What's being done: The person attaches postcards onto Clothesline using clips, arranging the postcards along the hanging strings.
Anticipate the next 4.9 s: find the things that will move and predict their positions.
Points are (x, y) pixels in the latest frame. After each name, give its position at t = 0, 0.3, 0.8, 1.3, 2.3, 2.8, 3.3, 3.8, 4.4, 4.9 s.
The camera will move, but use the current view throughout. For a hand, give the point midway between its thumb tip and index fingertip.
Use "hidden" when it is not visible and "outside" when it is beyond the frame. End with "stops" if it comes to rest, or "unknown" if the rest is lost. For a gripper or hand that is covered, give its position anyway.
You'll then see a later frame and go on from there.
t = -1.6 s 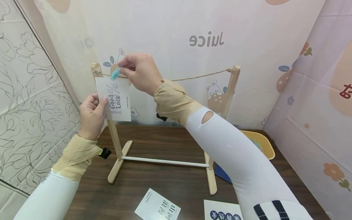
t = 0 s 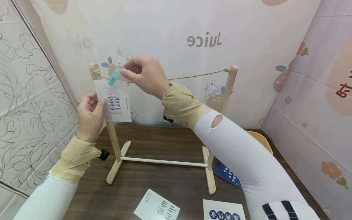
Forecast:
left hand: (107, 96) (107, 98) (105, 97) (107, 102) (129, 115) (138, 123) (148, 133) (155, 144) (163, 160) (166, 175)
right hand: (126, 71) (139, 76) (163, 83) (177, 89) (192, 99) (199, 105) (206, 109) (212, 113) (220, 118) (226, 120)

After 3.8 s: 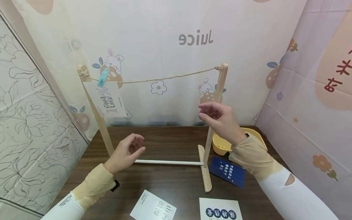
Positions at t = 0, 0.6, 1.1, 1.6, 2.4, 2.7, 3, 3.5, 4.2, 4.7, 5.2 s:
white postcard with black Chinese characters: (153, 208) (153, 208) (153, 208) (153, 208) (154, 208) (154, 208) (157, 206) (159, 202) (160, 201) stops
left hand: (149, 146) (157, 162) (161, 177) (162, 194) (160, 203) (160, 202) (160, 200) (160, 196) (159, 200) (159, 200) (158, 197)
right hand: (205, 112) (213, 117) (220, 118) (227, 120) (236, 124) (238, 125) (239, 128) (240, 131) (241, 137) (242, 140) (241, 146)

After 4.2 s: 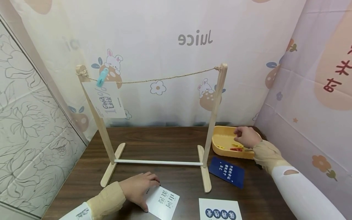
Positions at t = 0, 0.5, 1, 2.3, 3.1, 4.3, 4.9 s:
white postcard with black Chinese characters: (159, 202) (159, 202) (160, 200) (157, 193) (157, 189) (156, 188) (158, 176)
yellow clothespin: (237, 145) (237, 145) hidden hidden hidden (237, 133) (237, 132)
left hand: (159, 201) (158, 201) (158, 198) (157, 185) (156, 182) (155, 184) (155, 176)
right hand: (241, 137) (242, 140) (240, 146) unknown

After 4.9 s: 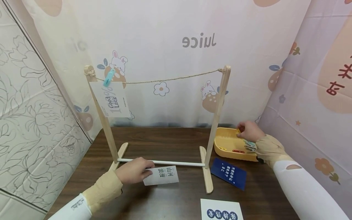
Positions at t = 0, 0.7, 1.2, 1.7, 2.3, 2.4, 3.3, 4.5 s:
white postcard with black Chinese characters: (160, 175) (160, 160) (157, 150) (153, 139) (147, 127) (147, 126) (143, 115) (141, 105)
yellow clothespin: (239, 133) (237, 128) (236, 125) (234, 123) (232, 116) (232, 115) (230, 110) (216, 107)
left hand: (157, 175) (156, 162) (154, 154) (149, 145) (145, 134) (144, 132) (141, 122) (140, 113)
right hand: (243, 133) (241, 130) (242, 126) (240, 123) (239, 117) (239, 116) (237, 110) (224, 107)

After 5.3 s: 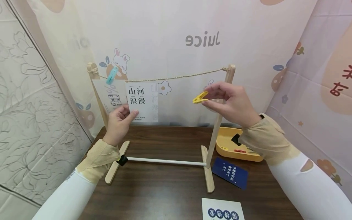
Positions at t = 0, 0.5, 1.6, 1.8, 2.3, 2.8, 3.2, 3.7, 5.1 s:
yellow clothespin: (201, 98) (189, 92) (170, 82) (165, 80) (159, 78) (151, 77) (150, 77) (149, 80) (149, 81)
right hand: (210, 98) (198, 92) (179, 82) (174, 81) (167, 77) (159, 74) (156, 73) (155, 74) (163, 75)

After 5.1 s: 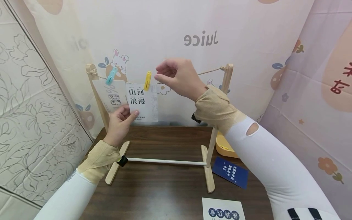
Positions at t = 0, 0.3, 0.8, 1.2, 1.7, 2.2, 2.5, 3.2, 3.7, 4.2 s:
left hand: (142, 110) (143, 111) (146, 117) (147, 120) (149, 123) (151, 127) (155, 131) (164, 138) (171, 144) (179, 151)
right hand: (161, 74) (165, 78) (175, 86) (183, 93) (190, 99) (197, 102) (203, 105) (216, 110) (225, 112) (232, 113)

